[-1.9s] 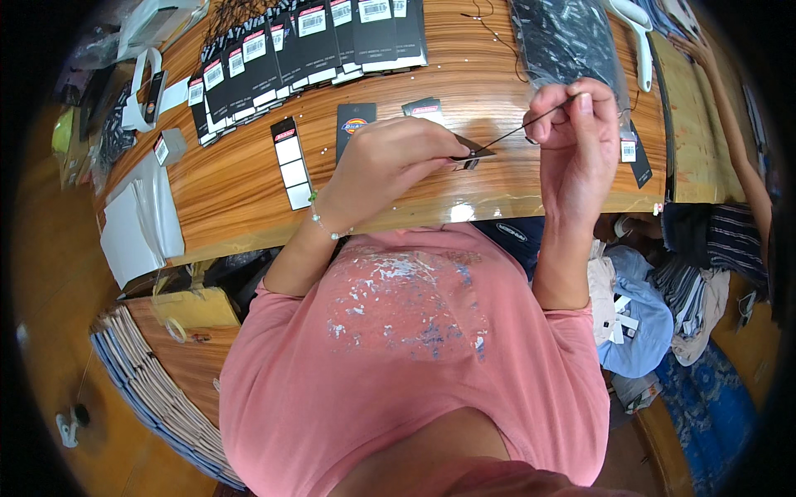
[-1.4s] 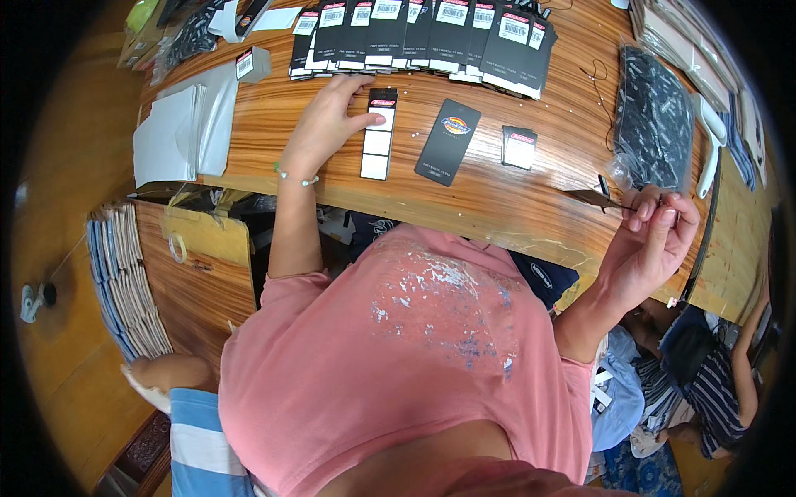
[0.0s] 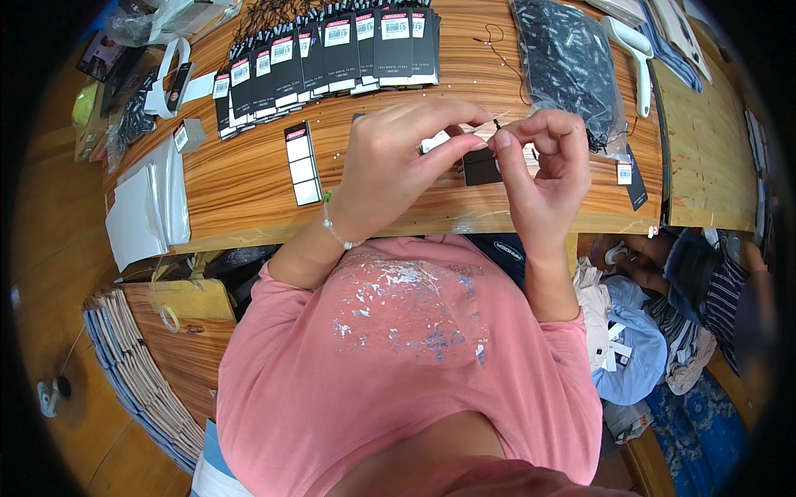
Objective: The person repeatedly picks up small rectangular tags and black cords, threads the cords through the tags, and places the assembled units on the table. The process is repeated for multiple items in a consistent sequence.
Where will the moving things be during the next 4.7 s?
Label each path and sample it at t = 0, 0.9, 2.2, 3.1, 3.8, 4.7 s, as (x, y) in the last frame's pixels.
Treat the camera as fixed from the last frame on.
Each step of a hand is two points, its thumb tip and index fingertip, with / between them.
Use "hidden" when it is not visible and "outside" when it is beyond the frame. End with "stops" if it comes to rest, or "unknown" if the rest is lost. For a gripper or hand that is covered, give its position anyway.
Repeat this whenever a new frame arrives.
black hang tag with barcode card: (483, 168) (482, 167) (469, 141) (454, 213) (489, 158) (488, 116)
black cord with plastic seal: (498, 127) (498, 150) (512, 106) (496, 112) (530, 121) (469, 102)
narrow tag with white stickers: (450, 138) (487, 128) (448, 133) (432, 129) (492, 127) (472, 130)
left hand: (475, 141)/(480, 115) (478, 148)/(487, 123) (442, 119)/(464, 110) (460, 179)/(464, 121) (490, 185)/(474, 128) (463, 112)/(469, 88)
right hand: (502, 135)/(520, 123) (500, 128)/(519, 105) (578, 95)/(565, 88) (554, 82)/(536, 80) (594, 94)/(579, 85) (592, 98)/(579, 88)

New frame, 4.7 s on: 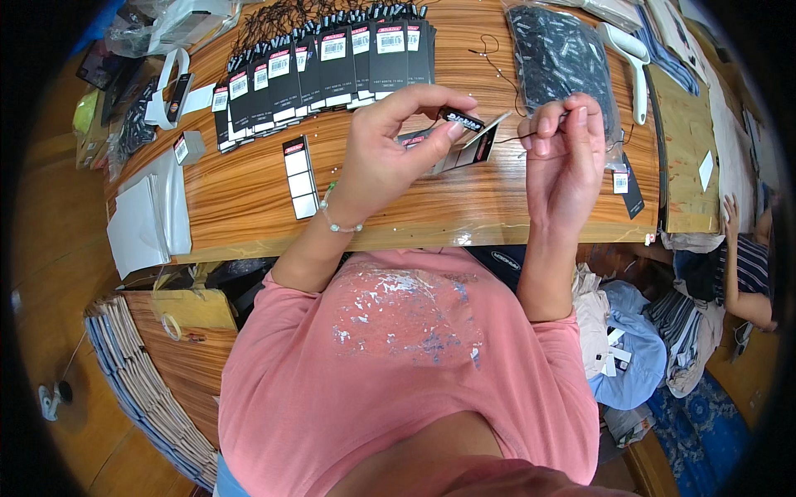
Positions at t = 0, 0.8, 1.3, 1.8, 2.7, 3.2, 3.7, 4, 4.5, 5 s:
black hang tag with barcode card: (481, 134) (462, 144) (441, 146) (462, 153) (451, 155) (449, 169) (454, 191) (444, 172) (472, 171) (412, 134)
black cord with plastic seal: (463, 121) (448, 112) (438, 105) (443, 106) (451, 130) (450, 142) (454, 155) (451, 143) (502, 61) (400, 59)
narrow tag with white stickers: (463, 154) (437, 163) (419, 155) (455, 149) hidden hidden hidden hidden (429, 171) (368, 187)
left hand: (457, 130)/(462, 106) (462, 133)/(455, 95) (442, 111)/(440, 88) (444, 118)/(445, 86) (442, 136)/(448, 118) (446, 148)/(451, 127) (451, 163)/(456, 146) (444, 151)/(451, 128) (447, 122)/(421, 53) (381, 131)/(367, 71)
right hand: (586, 113)/(573, 104) (518, 118)/(509, 113) (521, 111)/(513, 103) (492, 123)/(486, 105) (482, 140)/(495, 122) (473, 149)/(487, 130) (470, 163)/(478, 148) (465, 149)/(470, 121) (505, 77)/(473, 89) (425, 29)/(400, 37)

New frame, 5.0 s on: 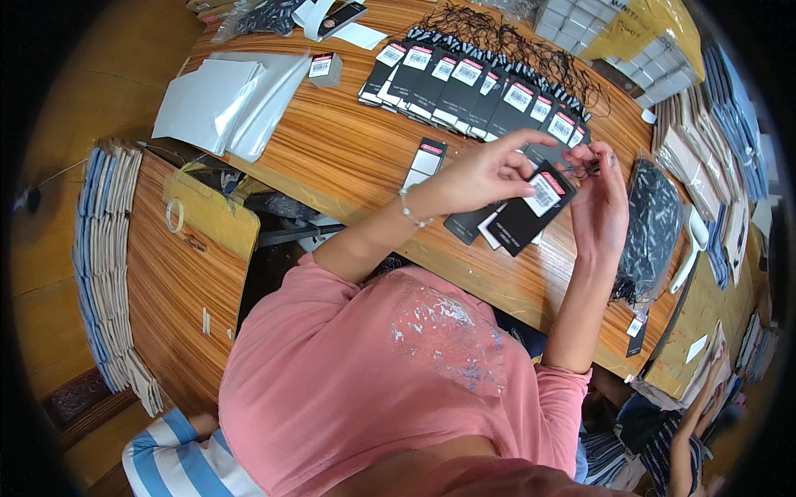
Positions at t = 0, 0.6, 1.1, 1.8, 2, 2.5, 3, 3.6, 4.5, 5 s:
black hang tag with barcode card: (532, 209) (483, 97) (485, 107) (505, 107) stops
black cord with plastic seal: (588, 166) (527, 33) (520, 53) (502, 61) (502, 61) hidden hidden hidden hidden hidden
narrow tag with white stickers: (493, 231) (458, 119) hidden hidden hidden hidden hidden hidden hidden hidden
black Dickies logo tag: (466, 222) (466, 222) (466, 222) (466, 222) (466, 222) (484, 211) (484, 212) (531, 245) (526, 310) (527, 309)
small barcode tag: (527, 226) (527, 226) (527, 226) (527, 226) (527, 226) (527, 219) (534, 223) (540, 237) (537, 302) (535, 300)
left hand: (532, 198)/(551, 148) (480, 75)/(490, 57) (484, 86)/(495, 67) (464, 161)/(476, 137) (483, 200)/(501, 170) (481, 208)/(496, 177) (485, 207)/(496, 175) (535, 228)/(547, 203) (542, 287)/(550, 285) (538, 289)/(545, 288)
right hand: (612, 157)/(594, 148) (541, 16)/(523, 20) (534, 31)/(519, 34) (561, 59)/(554, 52) (544, 196)/(547, 187) (532, 229)/(547, 212) (540, 224)/(548, 218) (554, 246)/(567, 235) (555, 297)/(560, 296) (559, 307)/(571, 294)

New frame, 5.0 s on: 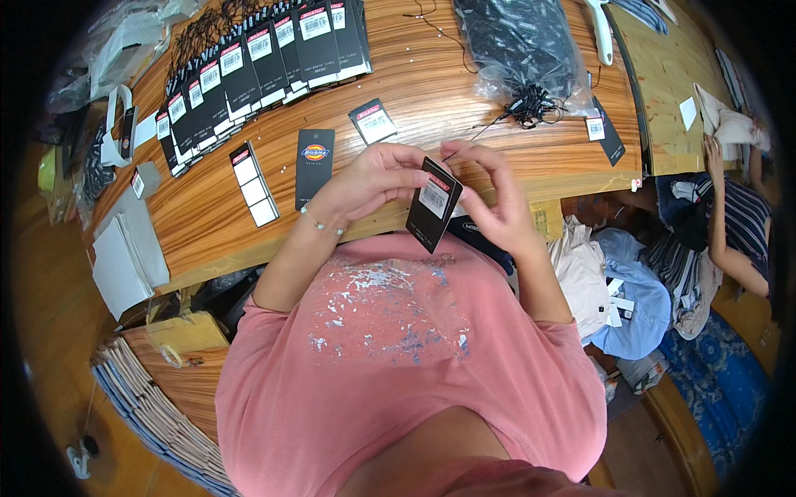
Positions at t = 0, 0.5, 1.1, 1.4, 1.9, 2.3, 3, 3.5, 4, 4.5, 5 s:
black Dickies logo tag: (432, 210) (423, 226) (401, 230) (393, 209) (459, 139) (454, 161) (451, 171) (427, 164) (436, 168) (423, 146) (412, 114)
small barcode tag: (435, 194) (432, 217) (412, 226) (404, 204) (473, 132) (470, 156) (468, 162) (440, 153) (448, 159) (430, 133) (414, 109)
black cord with plastic seal: (484, 129) (479, 152) (469, 154) (487, 137) (499, 111) (491, 118) (481, 123) (448, 111) (452, 117) (483, 130) (446, 128)
left hand: (425, 182)/(438, 173) (426, 208)/(439, 200) (408, 222)/(426, 215) (402, 197)/(418, 188) (470, 122)/(480, 114) (470, 148)/(482, 140) (464, 149)/(472, 139) (430, 143)/(443, 125) (437, 151)/(449, 131) (419, 123)/(431, 103) (401, 104)/(404, 73)
right hand: (463, 181)/(463, 158) (525, 118)/(521, 112) (498, 130)/(488, 119) (500, 128)/(490, 111) (486, 134)/(479, 123) (481, 137)/(474, 122) (493, 121)/(488, 108) (514, 114)/(517, 124) (489, 113)/(472, 110) (588, 117)/(559, 100) (455, 134)/(457, 124)

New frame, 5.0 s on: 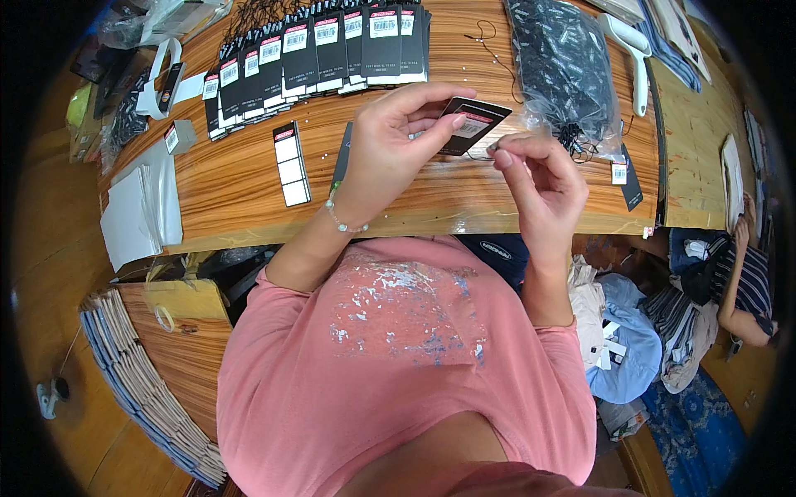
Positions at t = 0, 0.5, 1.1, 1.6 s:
black Dickies logo tag: (469, 129) (470, 137) (482, 119) (488, 126)
small barcode tag: (473, 124) (477, 128) (478, 127) (489, 129)
black cord with plastic seal: (494, 148) (496, 124) stops
left hand: (459, 118)/(467, 91) (466, 124)/(472, 96) (468, 132)/(477, 104) (473, 141)/(487, 117)
right hand: (501, 155)/(504, 146) (497, 130)/(504, 128) (497, 131)/(502, 131) (499, 126)/(511, 126)

